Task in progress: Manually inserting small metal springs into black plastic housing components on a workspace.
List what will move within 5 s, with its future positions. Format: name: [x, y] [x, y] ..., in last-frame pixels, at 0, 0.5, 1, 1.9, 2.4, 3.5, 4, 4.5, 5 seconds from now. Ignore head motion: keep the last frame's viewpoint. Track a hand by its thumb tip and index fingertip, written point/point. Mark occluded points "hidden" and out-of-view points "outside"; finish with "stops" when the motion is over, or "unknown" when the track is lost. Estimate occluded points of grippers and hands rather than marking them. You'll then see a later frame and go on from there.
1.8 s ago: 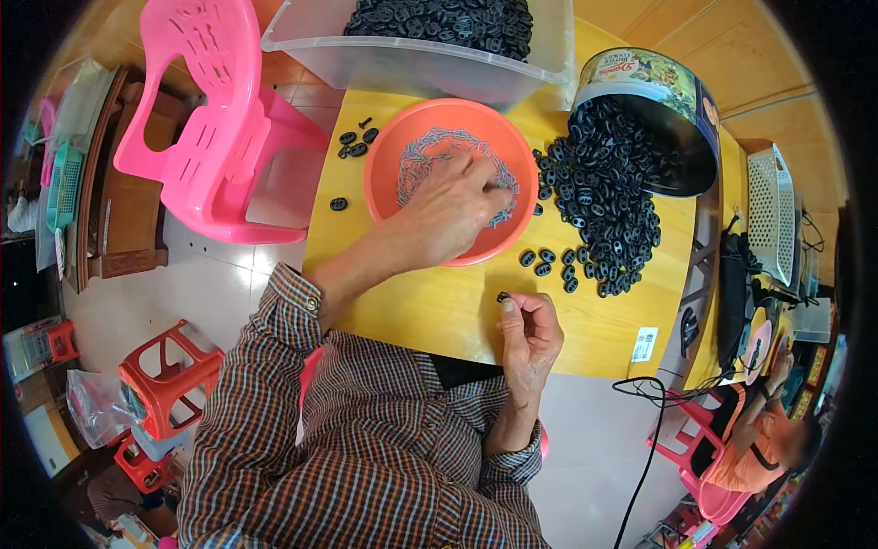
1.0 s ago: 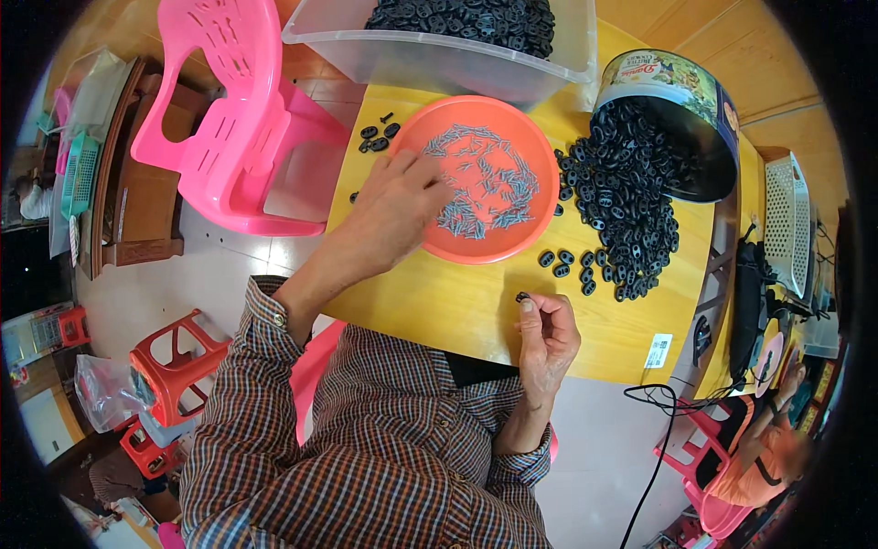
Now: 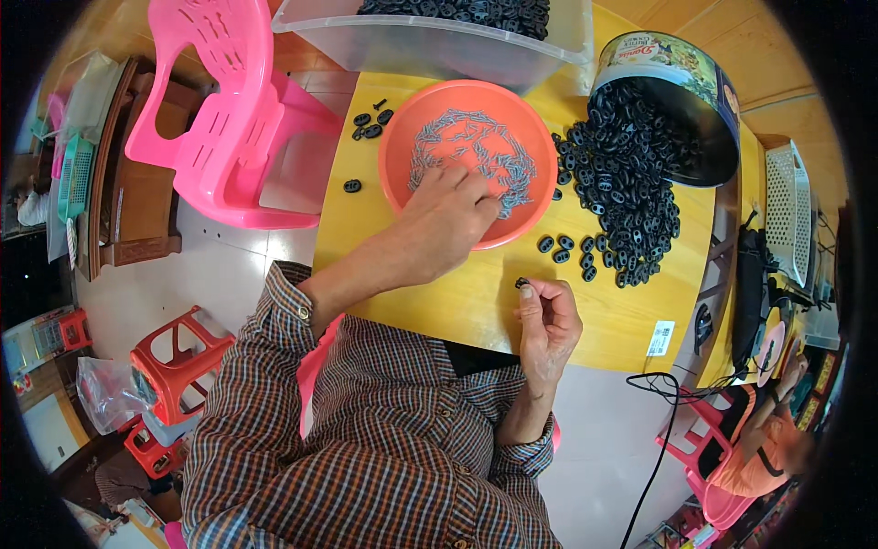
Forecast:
small black plastic plunger insert: [521, 283] [521, 282] [522, 283] [522, 282] [521, 283] [548, 297] [540, 296] stops
left hand: [473, 221]/[493, 204] [443, 225]/[463, 215] [435, 234]/[458, 220] [424, 237]/[440, 223] [439, 249]/[444, 235] [522, 286]/[533, 277] stops
right hand: [529, 290]/[529, 288] [529, 290]/[529, 288] [528, 289]/[529, 288] [529, 290]/[529, 288] [527, 289]/[529, 288] [560, 299]/[552, 303] [550, 300]/[544, 303] stops

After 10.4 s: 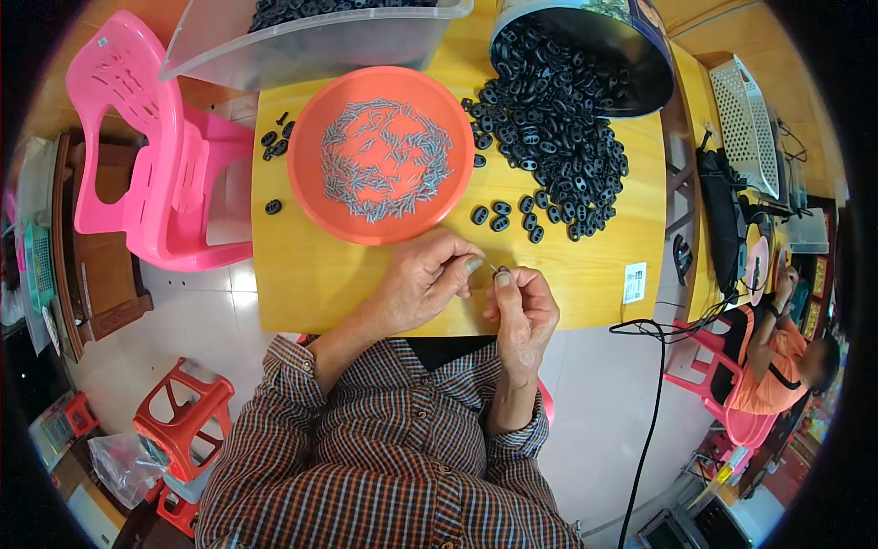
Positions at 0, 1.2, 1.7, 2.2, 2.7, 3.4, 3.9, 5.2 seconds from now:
small black plastic plunger insert: [501, 272] [514, 273] [524, 273] [526, 270] [529, 270] [528, 270] [527, 270] [512, 271]
black oval two-hole plastic housing: [479, 215] hidden [499, 249] [503, 254] [502, 257] [510, 265] stops
small metal spring: [494, 266] [506, 268] [517, 267] [521, 265] [523, 264] [521, 264] [520, 265] hidden
left hand: [471, 262]/[477, 260] [478, 247]/[481, 230] [488, 255]/[504, 234] [496, 268]/[508, 242] [494, 270]/[506, 246] [497, 276]/[514, 255] [497, 273]/[509, 243] [494, 275]/[513, 251]
right hand: [504, 276]/[502, 282] [517, 276]/[515, 280] [527, 278]/[525, 281] [532, 276]/[525, 278] [533, 275]/[527, 275] [532, 276]/[524, 273] [534, 276]/[527, 274] [516, 277]/[511, 283]

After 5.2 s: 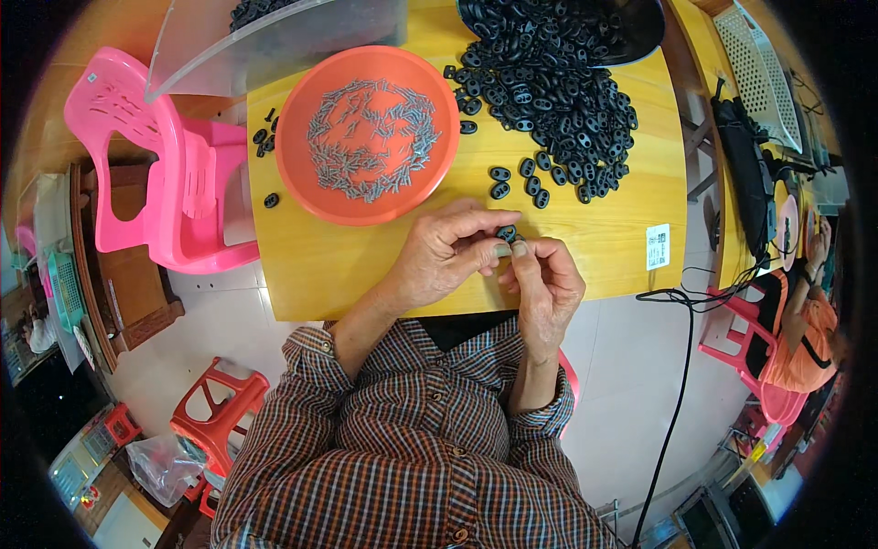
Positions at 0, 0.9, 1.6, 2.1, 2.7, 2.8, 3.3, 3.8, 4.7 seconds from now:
black oval two-hole plastic housing: [506, 233] [508, 238] [507, 242] [507, 244] [507, 257] [508, 262] [511, 275] [506, 256] hidden
left hand: [498, 247]/[515, 219] [497, 250]/[518, 225] [499, 254]/[516, 227] [502, 256]/[516, 230] [500, 268]/[516, 247] [501, 272]/[516, 253] [506, 285]/[522, 264] [499, 262]/[514, 239] [459, 245]/[459, 234]
right hand: [522, 246]/[517, 253] [522, 248]/[517, 252] [522, 247]/[518, 254] [521, 252]/[519, 257] [515, 267]/[520, 263] [515, 271]/[521, 265] [516, 279]/[524, 278] [526, 254]/[517, 253] [499, 246]/[501, 245]

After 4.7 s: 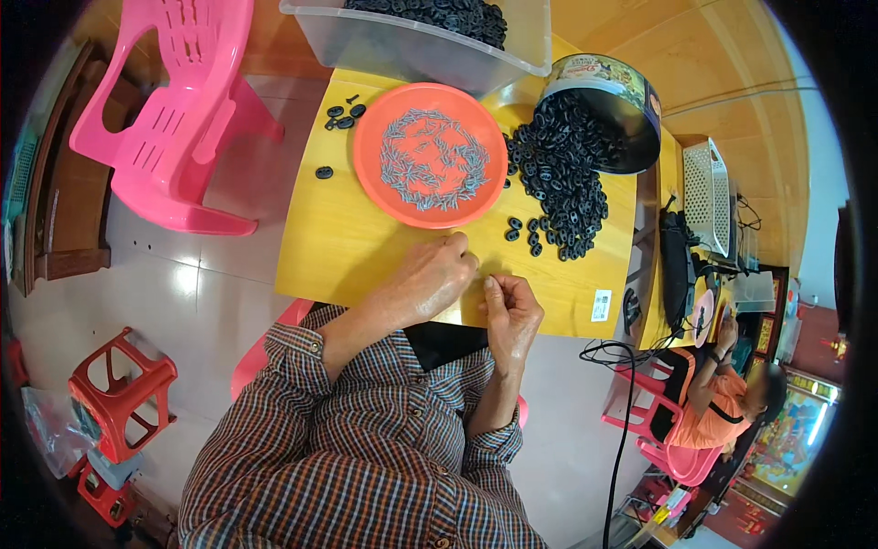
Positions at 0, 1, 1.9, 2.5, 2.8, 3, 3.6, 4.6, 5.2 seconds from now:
small metal spring: hidden hidden [481, 238] [504, 270] [506, 280] [507, 281] hidden hidden hidden
left hand: [464, 273]/[464, 265] [461, 242]/[456, 211] [471, 238]/[470, 230] [499, 265]/[495, 271] [498, 275]/[498, 277] [497, 276]/[499, 276] [499, 273]/[499, 274] [499, 281]/[498, 283] [497, 280]/[499, 281]
right hand: [493, 282]/[493, 282] [494, 282]/[494, 285] [495, 285]/[497, 281] [501, 284]/[509, 278] [507, 284]/[515, 283] [507, 285]/[516, 285] [531, 275]/[538, 276] [550, 240]/[554, 239] [550, 256]/[554, 255]

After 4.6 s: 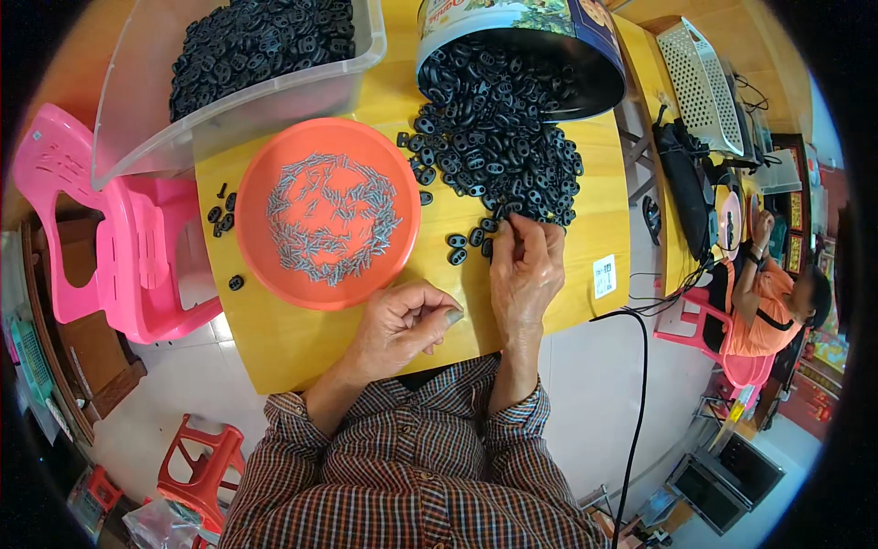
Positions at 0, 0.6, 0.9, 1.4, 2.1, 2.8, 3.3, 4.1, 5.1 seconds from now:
small black plastic plunger insert: hidden hidden hidden [489, 236] [476, 290] [456, 299] [462, 306] [474, 299] [475, 300]
left hand: [451, 314]/[453, 312] [449, 314]/[453, 311] [445, 313]/[451, 310] [445, 313]/[453, 309] [446, 300]/[449, 293] [444, 291]/[446, 283] [451, 300]/[454, 293] [455, 301]/[462, 293] [456, 302]/[461, 297]
right hand: [510, 230]/[515, 227] [512, 254]/[517, 252] [468, 262]/[477, 251] [495, 244]/[500, 238] [478, 300]/[485, 282] [460, 312]/[467, 301] [471, 311]/[471, 312] [485, 302]/[475, 305] [485, 305]/[480, 303]

